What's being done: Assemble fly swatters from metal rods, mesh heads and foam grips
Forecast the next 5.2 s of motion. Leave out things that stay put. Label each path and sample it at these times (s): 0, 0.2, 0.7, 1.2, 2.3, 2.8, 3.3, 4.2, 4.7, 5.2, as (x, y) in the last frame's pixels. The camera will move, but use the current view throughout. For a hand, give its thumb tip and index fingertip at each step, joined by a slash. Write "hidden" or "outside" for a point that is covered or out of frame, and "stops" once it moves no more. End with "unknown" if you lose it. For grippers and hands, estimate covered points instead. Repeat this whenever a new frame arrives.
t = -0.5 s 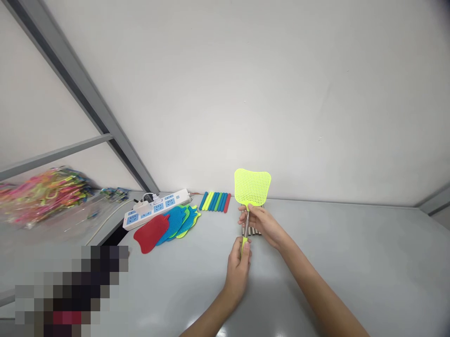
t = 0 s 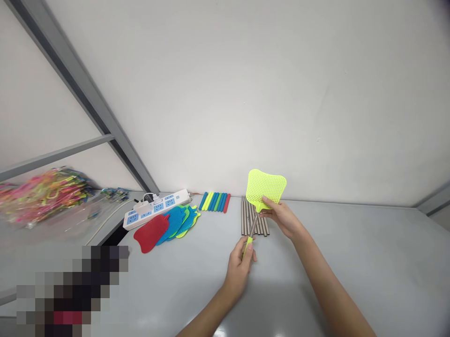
neon yellow telescopic fly swatter: (257, 214) (264, 215) (282, 209) (287, 208) (281, 206) (271, 203) (252, 200) (315, 233) (307, 225) (305, 225)
left hand: (251, 244)/(255, 239) (255, 247)/(260, 244) (258, 249)/(261, 248) (258, 250)/(261, 245) (250, 248)/(254, 255) (258, 256)/(254, 265) (261, 258)/(257, 268) (257, 257)/(257, 270) (257, 257)/(257, 272) (260, 262)/(260, 275)
right hand: (266, 199)/(257, 202) (275, 195)/(267, 194) (306, 184)/(297, 181) (312, 183)/(304, 181) (301, 190)/(296, 187) (272, 206)/(265, 206) (256, 222)/(250, 224) (334, 244)/(325, 241) (322, 232)/(318, 229) (329, 236)/(330, 232)

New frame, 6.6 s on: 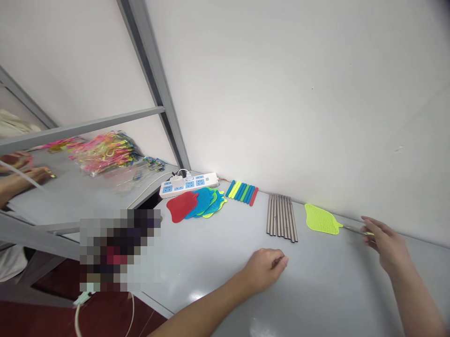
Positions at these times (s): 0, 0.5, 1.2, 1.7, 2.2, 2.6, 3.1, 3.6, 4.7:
neon yellow telescopic fly swatter: (350, 228) (354, 227) (357, 233) (329, 251) (283, 264) (279, 263) (276, 258) (276, 258) (276, 251)
left hand: (286, 260)/(282, 273) (283, 255)/(281, 267) (284, 255)/(281, 267) (284, 249)/(293, 255) (275, 236)/(292, 244) (273, 234)/(279, 252) (266, 225)/(275, 245) (266, 225)/(279, 247) (265, 226)/(269, 238)
right hand: (360, 221)/(359, 218) (294, 231)/(285, 231) (358, 235)/(356, 234) (322, 238)/(320, 255) (275, 245)/(281, 260) (272, 245)/(276, 271) (269, 247)/(271, 264) (270, 245)/(266, 252) (273, 244)/(267, 253)

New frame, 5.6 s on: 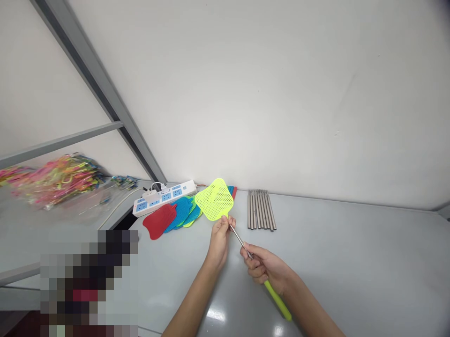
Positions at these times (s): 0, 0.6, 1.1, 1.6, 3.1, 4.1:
neon yellow telescopic fly swatter: (240, 242) (244, 241) (240, 240) (238, 241) (235, 234) (237, 245)
left hand: (227, 216)/(232, 225) (226, 214)/(231, 223) (220, 213)/(225, 220) (215, 211)/(221, 218) (206, 218)/(225, 221) (260, 236)/(260, 259)
right hand: (247, 245)/(247, 256) (253, 247)/(258, 261) (254, 250)/(260, 264) (252, 250)/(254, 266) (270, 227)/(262, 235) (268, 235)/(261, 248)

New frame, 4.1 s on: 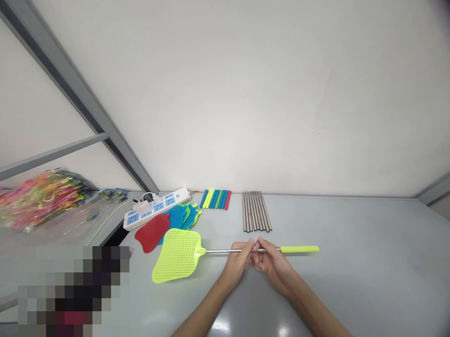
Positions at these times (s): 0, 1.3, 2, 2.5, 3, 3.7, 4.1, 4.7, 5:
neon yellow telescopic fly swatter: (233, 251) (237, 237) (243, 237) (226, 254) (224, 252) (228, 246) (227, 238) (221, 236) (217, 239)
left hand: (255, 239)/(257, 263) (241, 232)/(235, 245) (240, 232)/(233, 247) (258, 240)/(258, 263) (260, 240)/(263, 255) (256, 238)/(249, 253) (244, 232)/(238, 245) (238, 229)/(229, 245) (242, 231)/(236, 249)
right hand: (263, 237)/(257, 252) (272, 224)/(268, 239) (277, 226)/(276, 239) (266, 236)/(261, 251) (268, 235)/(264, 249) (272, 228)/(275, 246) (281, 223)/(286, 238) (279, 225)/(283, 240) (276, 227)/(279, 241)

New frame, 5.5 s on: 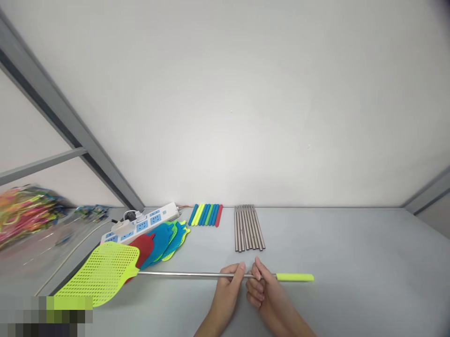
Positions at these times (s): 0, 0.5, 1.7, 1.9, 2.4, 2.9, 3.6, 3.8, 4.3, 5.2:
neon yellow telescopic fly swatter: (188, 274) (187, 275) (205, 268) (207, 265) (207, 265) (208, 264) (188, 272) (188, 272) (191, 269) (195, 272)
left hand: (246, 262)/(246, 281) (246, 262)/(245, 286) (249, 259)/(244, 277) (247, 256)/(243, 275) (246, 255)/(240, 273) (244, 256)/(239, 277) (251, 260)/(239, 279) (250, 259)/(238, 279) (248, 258)/(237, 278) (247, 265)/(234, 285)
right hand: (261, 256)/(259, 278) (264, 255)/(261, 275) (265, 252)/(271, 269) (268, 250)/(275, 267) (271, 248)/(277, 265) (261, 255)/(259, 268) (254, 261)/(267, 278) (254, 260)/(268, 276) (258, 257)/(271, 274) (279, 263)/(300, 288)

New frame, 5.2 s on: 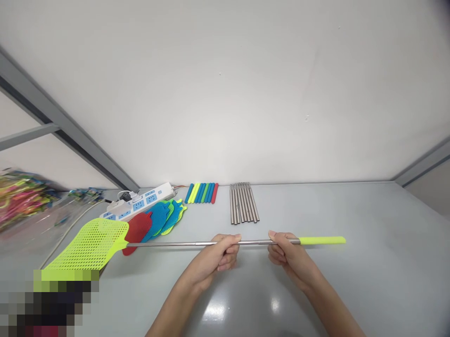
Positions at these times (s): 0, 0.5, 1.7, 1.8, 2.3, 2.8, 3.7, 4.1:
neon yellow telescopic fly swatter: (188, 244) (184, 246) (169, 197) (174, 196) (158, 206) (162, 210) (162, 203) (163, 201)
left hand: (239, 236)/(226, 254) (228, 236)/(214, 256) (256, 188)/(247, 219) (252, 188)/(243, 217) (248, 189)/(239, 218) (250, 195)/(232, 219) (238, 190)/(221, 211) (234, 189)/(218, 209)
right hand: (269, 233)/(288, 253) (272, 232)/(293, 254) (261, 185)/(266, 218) (255, 185)/(258, 217) (251, 191)/(269, 210) (262, 192)/(293, 209) (268, 188)/(296, 200) (271, 187)/(300, 198)

